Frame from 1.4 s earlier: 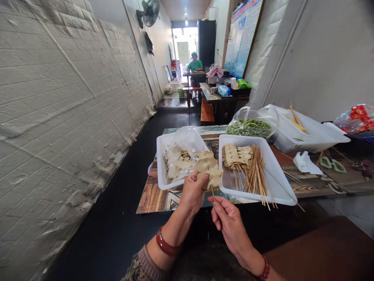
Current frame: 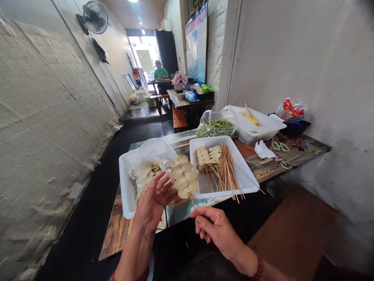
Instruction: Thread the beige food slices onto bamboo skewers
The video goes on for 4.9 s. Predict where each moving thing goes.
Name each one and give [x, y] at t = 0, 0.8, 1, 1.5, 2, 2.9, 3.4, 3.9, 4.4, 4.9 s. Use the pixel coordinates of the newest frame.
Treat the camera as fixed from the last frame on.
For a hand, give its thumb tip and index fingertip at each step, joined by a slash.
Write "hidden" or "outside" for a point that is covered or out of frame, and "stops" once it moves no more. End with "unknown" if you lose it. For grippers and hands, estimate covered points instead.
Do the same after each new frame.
skewer of broad beige slices: [185, 180] [180, 164] [184, 160] [190, 155] [189, 153] [190, 156] stops
skewer of narrower beige slices: [215, 155] [215, 155] [215, 155] [216, 153] [218, 149] [220, 133] [219, 133] [218, 136] stops
left hand: [159, 177]/[165, 172] [194, 186]/[196, 194] [197, 179]/[197, 188] [200, 173]/[199, 180] [200, 173]/[199, 180] [203, 176]/[201, 184] stops
right hand: [194, 215]/[189, 218] [220, 196]/[213, 198] [228, 165]/[224, 168] [217, 164]/[222, 170] [220, 157]/[221, 161] [222, 154]/[221, 157] [219, 155]/[218, 159] [218, 153]/[218, 156] [218, 154]/[218, 157] [216, 155]/[216, 158]

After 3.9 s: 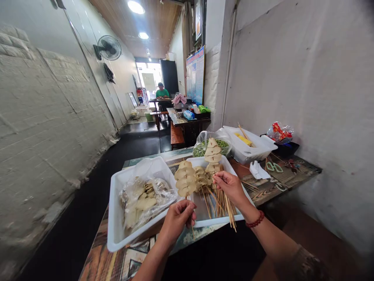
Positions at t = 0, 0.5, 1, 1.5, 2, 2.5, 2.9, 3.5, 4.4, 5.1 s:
skewer of broad beige slices: [186, 180] [186, 180] [186, 179] [187, 181] [188, 179] [189, 172] [193, 170] [198, 177] [200, 181] [200, 181]
skewer of narrower beige slices: [213, 158] [212, 157] [211, 159] [211, 165] [207, 174] [211, 179] stops
left hand: [197, 203]/[196, 211] [197, 202]/[196, 211] [196, 202]/[196, 211] [195, 204]/[195, 212] [196, 201]/[196, 211] [199, 192]/[199, 201] [198, 193]/[200, 194] [185, 223]/[190, 223] [146, 222]/[154, 218] [121, 198]/[125, 192]
right hand: [213, 175]/[213, 178] [213, 176]/[213, 179] [211, 177]/[212, 180] [210, 180]/[212, 184] [210, 188]/[213, 191] [200, 209]/[198, 215] [200, 198]/[202, 200] [204, 197]/[205, 200] [201, 200]/[198, 203] [219, 196]/[222, 196]

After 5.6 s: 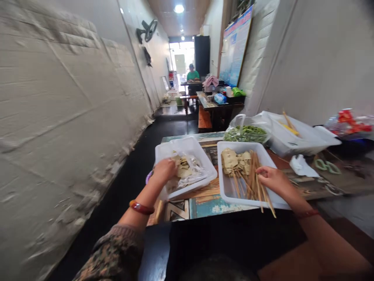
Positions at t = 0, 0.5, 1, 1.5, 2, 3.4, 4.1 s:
single bamboo skewer: [263, 188] [282, 191] [259, 217] [228, 233] [206, 221] [224, 226] [215, 221]
beige food slice: hidden hidden [174, 164] [180, 172] [176, 189] [193, 189] [193, 198]
left hand: [176, 166]/[174, 169] [176, 166]/[173, 165] [174, 164]/[173, 165] [180, 167]/[180, 165] [178, 184]/[178, 180] [195, 191]/[191, 183] [194, 199]/[187, 199]
right hand: [260, 175]/[255, 174] [273, 172]/[268, 169] [249, 198]/[248, 197] [217, 210]/[212, 210] [199, 213]/[196, 212] [217, 216]/[208, 207] [199, 203]/[202, 197]

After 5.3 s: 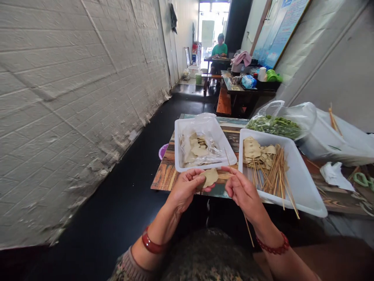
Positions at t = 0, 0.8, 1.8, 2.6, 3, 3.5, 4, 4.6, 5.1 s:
single bamboo skewer: [241, 203] [233, 217] stops
beige food slice: [209, 177] [208, 170] [208, 169] [212, 170] [212, 175] [210, 173] [212, 174] stops
left hand: [209, 177]/[207, 176] [211, 173]/[207, 165] [209, 176]/[211, 165] [217, 177]/[213, 162] [210, 171]/[207, 163] [213, 172]/[211, 177] [214, 173]/[210, 181] [216, 175]/[210, 185] [213, 174]/[212, 179]
right hand: [230, 177]/[222, 168] [225, 204]/[215, 189] [224, 201]/[215, 187] stops

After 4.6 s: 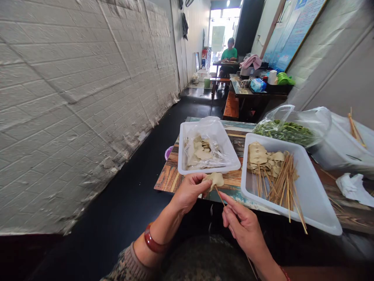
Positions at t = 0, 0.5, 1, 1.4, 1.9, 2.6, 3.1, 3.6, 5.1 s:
single bamboo skewer: [234, 226] [233, 225] [232, 223] [233, 223] [234, 223] [235, 221] [235, 220] [235, 221] [238, 218]
beige food slice: [214, 181] [212, 181] [213, 180] [214, 180] [215, 179] [219, 178] [219, 180] [220, 182] [221, 183]
left hand: [215, 180]/[210, 189] [213, 178]/[212, 184] [213, 178]/[211, 183] [215, 178]/[211, 184] [218, 178]/[214, 183] [219, 179]/[215, 184] [218, 175]/[215, 181] [219, 179]/[215, 185] [201, 152]/[202, 151]
right hand: [225, 208]/[218, 192] [225, 207]/[218, 192] [223, 206]/[216, 192] [225, 207]/[217, 192] [225, 206]/[219, 191] [225, 199]/[218, 194] [226, 200]/[218, 197] [226, 198]/[219, 196] [230, 197]/[223, 197]

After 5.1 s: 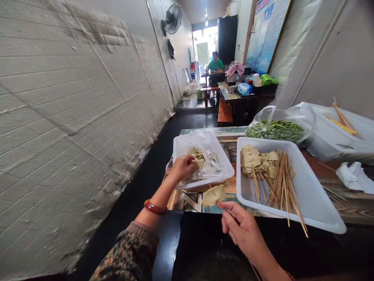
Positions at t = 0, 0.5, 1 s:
single bamboo skewer: [233, 231] [228, 236] [226, 239]
beige food slice: [214, 196] [208, 199] [206, 200]
beige food slice: [198, 163] [198, 177] [196, 184]
left hand: [194, 165]/[195, 164] [201, 182]/[199, 175] [199, 189]/[197, 180]
right hand: [222, 210]/[218, 209] [217, 214]/[213, 212] [213, 215]/[209, 213]

